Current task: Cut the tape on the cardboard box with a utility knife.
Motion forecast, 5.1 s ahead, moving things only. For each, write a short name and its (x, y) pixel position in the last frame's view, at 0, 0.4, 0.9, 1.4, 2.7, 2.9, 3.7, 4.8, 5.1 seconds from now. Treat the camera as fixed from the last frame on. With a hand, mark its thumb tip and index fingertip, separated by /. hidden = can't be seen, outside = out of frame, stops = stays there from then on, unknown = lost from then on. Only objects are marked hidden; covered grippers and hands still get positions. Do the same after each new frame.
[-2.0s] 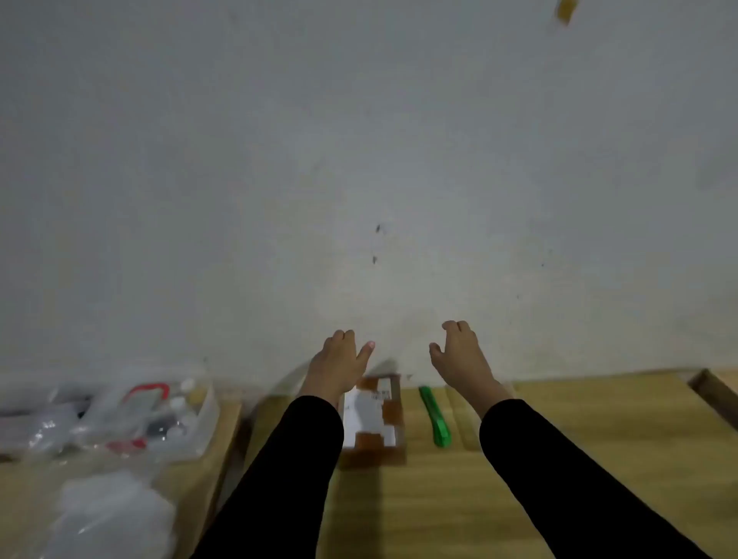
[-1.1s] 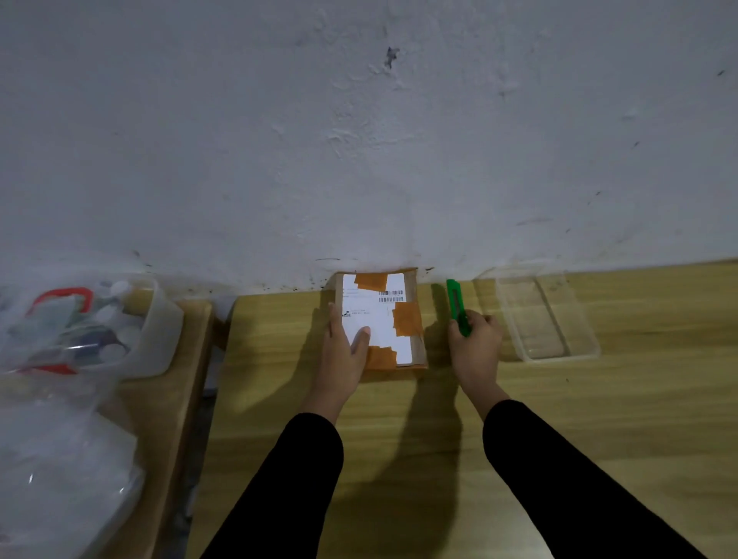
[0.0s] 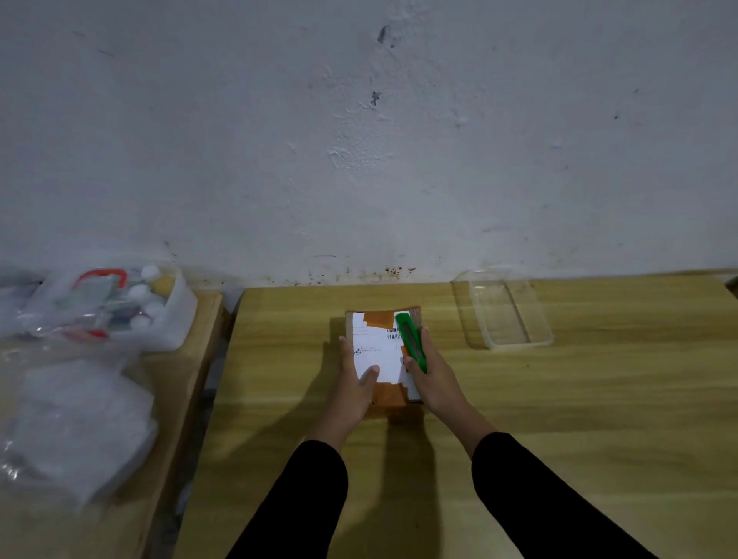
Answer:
cardboard box with white label and orange tape: (385, 355) (422, 408) (371, 369) (368, 362) (372, 365) (373, 365) (373, 370) (376, 372) (379, 372)
green utility knife: (412, 341) (462, 383) (440, 346) (420, 335) (428, 340) (442, 365) (423, 344) (474, 379) (463, 361)
left hand: (378, 365)/(342, 331) (419, 431)/(378, 386) (334, 363)/(312, 345) (334, 353)/(311, 331) (332, 358)/(310, 337) (331, 359)/(311, 338) (334, 363)/(311, 342) (338, 364)/(311, 345) (361, 354)/(352, 323)
right hand: (405, 353)/(425, 321) (456, 390)/(465, 355) (440, 362)/(439, 327) (425, 341)/(414, 320) (441, 341)/(427, 336) (456, 368)/(441, 356) (435, 345)/(422, 328) (487, 382)/(469, 359) (473, 365)/(463, 342)

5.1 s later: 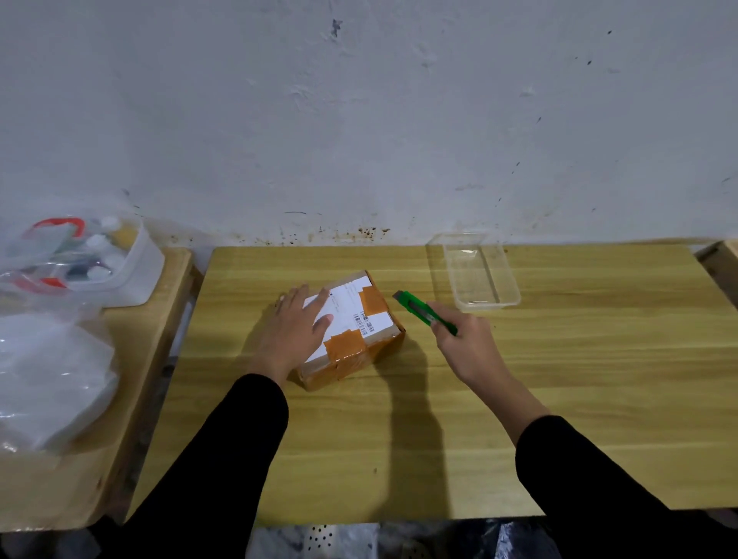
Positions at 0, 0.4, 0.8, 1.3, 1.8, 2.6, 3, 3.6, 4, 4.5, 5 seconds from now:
cardboard box with white label and orange tape: (345, 327) (353, 316) (363, 317) (364, 317) (364, 318) (366, 321) (362, 315) (368, 318) stops
green utility knife: (424, 312) (428, 298) (418, 300) (415, 301) (435, 338) (439, 303) (434, 303) (420, 302) (423, 304) (419, 298) (426, 317)
left hand: (328, 311)/(321, 281) (347, 316)/(314, 292) (356, 325)/(324, 300) (356, 326)/(321, 302) (357, 324)/(321, 303) (371, 296)/(368, 267) (350, 315)/(313, 291) (356, 320)/(314, 299) stops
right hand: (437, 319)/(429, 298) (441, 306)/(432, 286) (433, 308)/(416, 299) (436, 312)/(422, 313) (460, 347)/(438, 334) (454, 309)/(444, 289) (453, 310)/(438, 291) (440, 321)/(434, 310) (446, 324)/(437, 308) (439, 315)/(430, 310) (452, 337)/(441, 327)

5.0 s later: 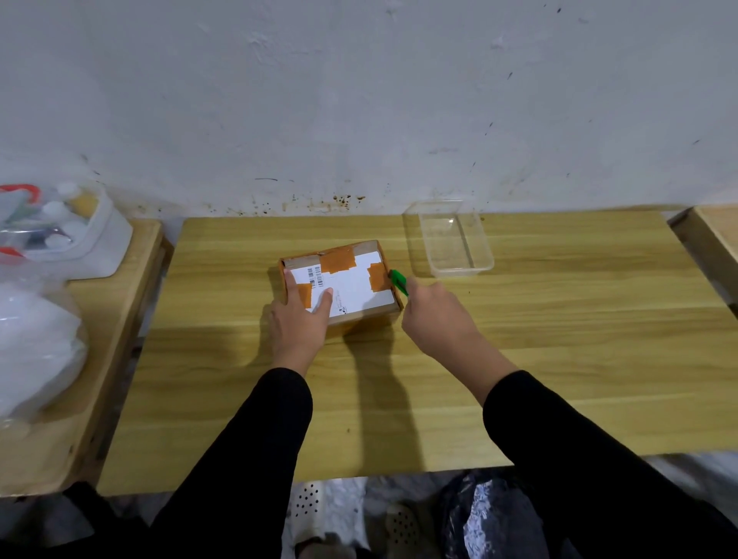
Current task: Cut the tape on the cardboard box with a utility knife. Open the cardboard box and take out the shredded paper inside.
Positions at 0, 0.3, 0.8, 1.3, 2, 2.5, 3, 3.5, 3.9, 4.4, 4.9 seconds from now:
cardboard box with white label and orange tape: (340, 286) (340, 285) (339, 287) (317, 284) (311, 266) (311, 264) (306, 259) (303, 291) (353, 323) stops
green utility knife: (399, 282) (401, 295) (435, 293) (407, 289) (385, 231) stops
left hand: (327, 285)/(283, 267) (327, 286)/(283, 266) (315, 295)/(277, 276) (270, 283)/(249, 275) (267, 237)/(258, 222) (266, 235)/(256, 218) (294, 273)/(266, 253) (253, 306)/(234, 295) (293, 318)/(289, 300) (298, 331)/(292, 310) (297, 331)/(292, 311)
right hand: (421, 298)/(412, 289) (422, 312)/(414, 294) (443, 303)/(437, 278) (413, 297)/(415, 273) (385, 245)/(398, 226) (383, 239)/(394, 227) (316, 208)/(310, 199) (355, 273)/(363, 270) (385, 351)/(396, 334) (364, 352)/(355, 347) (355, 251)/(350, 252)

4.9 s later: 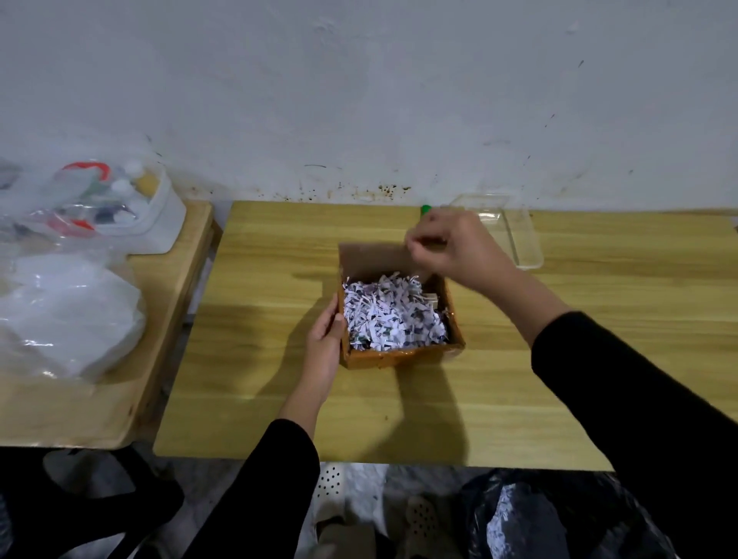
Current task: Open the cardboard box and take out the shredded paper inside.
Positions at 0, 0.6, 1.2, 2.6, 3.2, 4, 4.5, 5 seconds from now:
cardboard box with white label and orange tape: (398, 317) (395, 308) (399, 301) stops
bunch of white shredded paper: (393, 313) (393, 313) (394, 320) (396, 328) (396, 329) (412, 287) (623, 299) (566, 342)
left hand: (342, 317)/(336, 297) (336, 311)/(335, 291) (382, 355)/(384, 288) (376, 335)/(382, 307) (374, 337)/(382, 304) (408, 311)/(401, 270) (613, 324)/(617, 271) (569, 367)/(581, 305)
right hand: (410, 241)/(404, 241) (420, 260)/(420, 240) (409, 350)/(399, 283) (409, 329)/(406, 305) (405, 337)/(404, 303) (429, 285)/(422, 256) (645, 303)/(644, 271) (589, 359)/(588, 313)

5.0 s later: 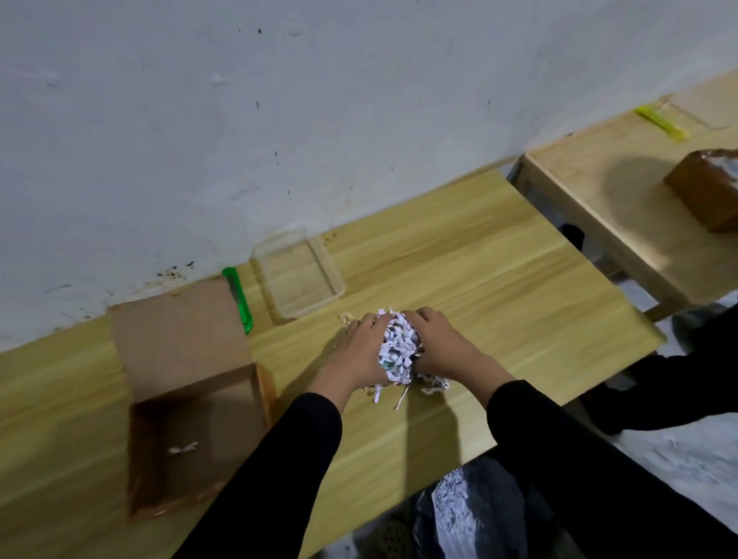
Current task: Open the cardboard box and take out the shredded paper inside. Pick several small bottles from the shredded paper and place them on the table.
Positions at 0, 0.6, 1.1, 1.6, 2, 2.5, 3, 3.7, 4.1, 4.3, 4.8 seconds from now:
cardboard box with white label and orange tape: (194, 409) (194, 409) (203, 406) (206, 401) (194, 416) (177, 418) stops
bunch of white shredded paper: (398, 349) (397, 356) (388, 356) (388, 356) (388, 356) (385, 348) (394, 353) (393, 356) (389, 356) stops
bundle of small mint-green and red bottles: hidden hidden hidden hidden hidden hidden (407, 327) (417, 314) (425, 301) stops
small white paper scrap: (183, 447) (183, 447) (183, 447) (168, 461) (208, 400) hidden hidden hidden hidden hidden hidden
left hand: (398, 380)/(392, 313) (370, 338)/(369, 304) (110, 429)/(100, 414) (123, 456)/(112, 426) (110, 455)/(101, 420) (403, 365)/(393, 321) (336, 342)/(338, 327) (349, 334)/(341, 323) (332, 343)/(335, 326) (339, 352)/(347, 336) (329, 346)/(331, 326)
right hand: (413, 363)/(402, 315) (416, 334)/(398, 301) (201, 430)/(186, 417) (164, 461)/(161, 461) (210, 407)/(204, 405) (406, 355)/(402, 323) (459, 333)/(458, 326) (432, 317)/(431, 309) (410, 320)/(404, 311) (369, 351)/(361, 344) (400, 330)/(394, 322)

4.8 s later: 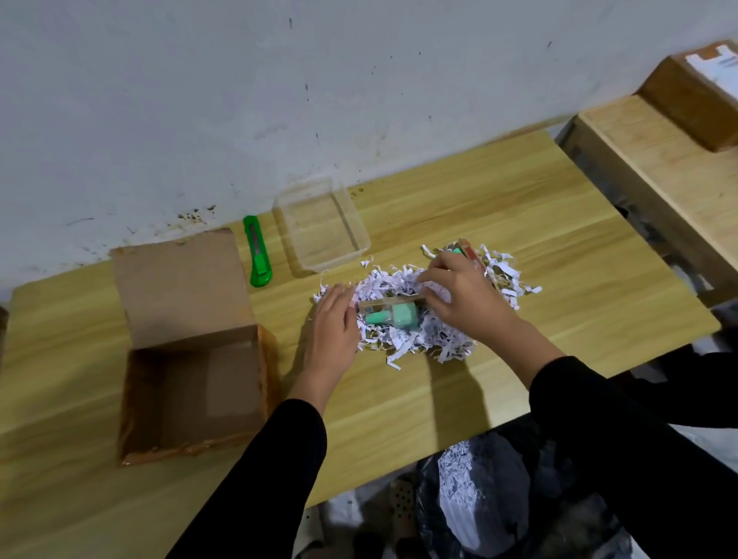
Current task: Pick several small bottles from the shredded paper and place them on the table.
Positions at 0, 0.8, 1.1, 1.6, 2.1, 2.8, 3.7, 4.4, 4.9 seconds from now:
bunch of white shredded paper: (409, 316) (392, 311) (392, 311) (392, 311) (392, 311) (392, 311) (392, 311) (392, 311) (386, 315)
small mint-green bottle pack: (393, 312) (397, 262) (395, 186) (373, 206) (381, 214) stops
bundle of small mint-green and red bottles: (462, 252) (462, 252) (462, 252) (462, 252) (464, 261) (461, 272) (477, 209) (413, 203) (421, 208)
left hand: (349, 302)/(352, 283) (347, 313)/(339, 288) (347, 315)/(340, 287) (349, 314)/(340, 289) (427, 283)/(420, 259) (442, 322)/(431, 284) (442, 319)/(420, 282) (434, 309)/(417, 302) (442, 302)/(425, 283)
right hand: (425, 291)/(420, 282) (400, 285)/(406, 246) (393, 204)/(408, 188) (367, 211)/(389, 209) (466, 246)/(468, 237) (466, 287)/(470, 260) (468, 231)/(481, 205) (403, 216)/(419, 204) (481, 250)/(486, 230)

